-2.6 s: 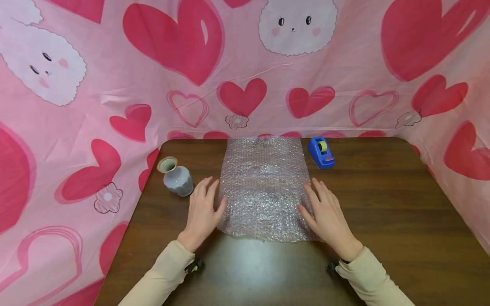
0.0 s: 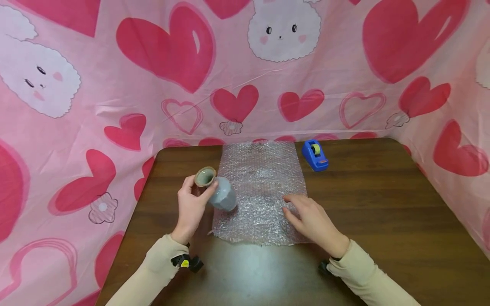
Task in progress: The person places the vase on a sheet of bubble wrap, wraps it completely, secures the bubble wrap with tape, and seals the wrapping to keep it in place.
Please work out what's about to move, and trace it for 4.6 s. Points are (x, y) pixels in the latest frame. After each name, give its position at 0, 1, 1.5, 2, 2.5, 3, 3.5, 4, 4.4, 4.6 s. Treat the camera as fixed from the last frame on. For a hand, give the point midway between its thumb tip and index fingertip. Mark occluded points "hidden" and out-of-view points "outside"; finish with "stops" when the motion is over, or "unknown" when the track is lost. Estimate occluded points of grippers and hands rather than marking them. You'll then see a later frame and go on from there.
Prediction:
grey-blue ceramic vase: (219, 191) (258, 204) (261, 208) (260, 217) (260, 223) stops
left hand: (211, 180) (242, 192) (244, 200) (247, 218) (248, 224) (262, 225) (264, 229) (264, 225) (262, 218) (261, 216)
right hand: (284, 207) (266, 210) (273, 212) (273, 220) (271, 225) (272, 225) (272, 223) (272, 222) (272, 222) (271, 226)

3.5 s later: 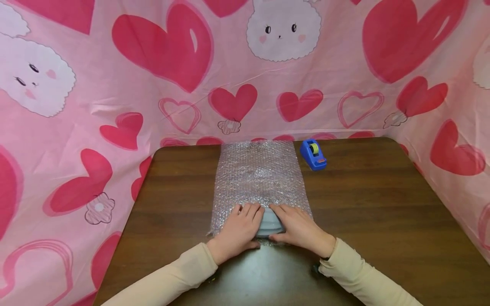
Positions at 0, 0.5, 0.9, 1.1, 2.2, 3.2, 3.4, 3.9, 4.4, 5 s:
left hand: (263, 230) (262, 225) (260, 218) (260, 217) (264, 221) (262, 217) (263, 218) (266, 221) (266, 219) (269, 223)

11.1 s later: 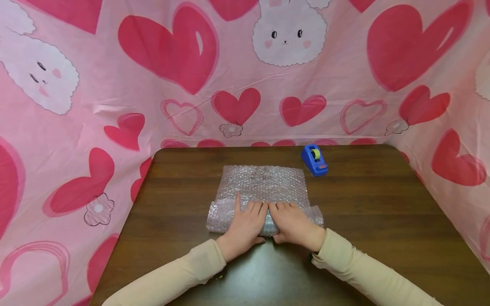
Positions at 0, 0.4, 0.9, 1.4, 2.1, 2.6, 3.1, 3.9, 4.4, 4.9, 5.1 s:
clear bubble wrap sheet: (264, 201) (263, 202) (262, 204) (262, 207) (263, 207) (263, 207) (262, 211) (263, 212) (263, 213) stops

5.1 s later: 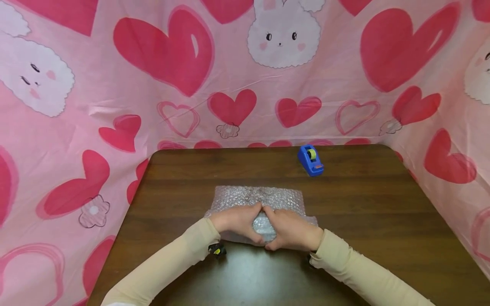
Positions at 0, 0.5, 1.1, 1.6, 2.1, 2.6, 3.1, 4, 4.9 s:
grey-blue ceramic vase: (262, 226) (262, 225) (263, 224) (264, 223) (262, 222) (264, 221) (263, 221) (262, 213) (262, 211)
left hand: (263, 230) (263, 225) (265, 228) (264, 226) (264, 227) (265, 224) (266, 218) (266, 217) (264, 211)
right hand: (264, 231) (265, 228) (265, 228) (268, 226) (267, 227) (268, 224) (268, 222) (267, 214) (270, 216)

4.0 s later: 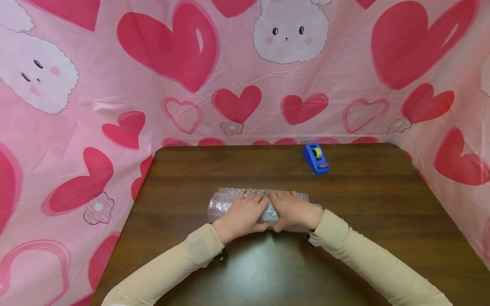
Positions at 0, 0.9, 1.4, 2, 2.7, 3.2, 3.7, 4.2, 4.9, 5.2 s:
right hand: (271, 213) (274, 216) (275, 207) (274, 206) (277, 219) (278, 216) (276, 224) (279, 224) (279, 218) (278, 213)

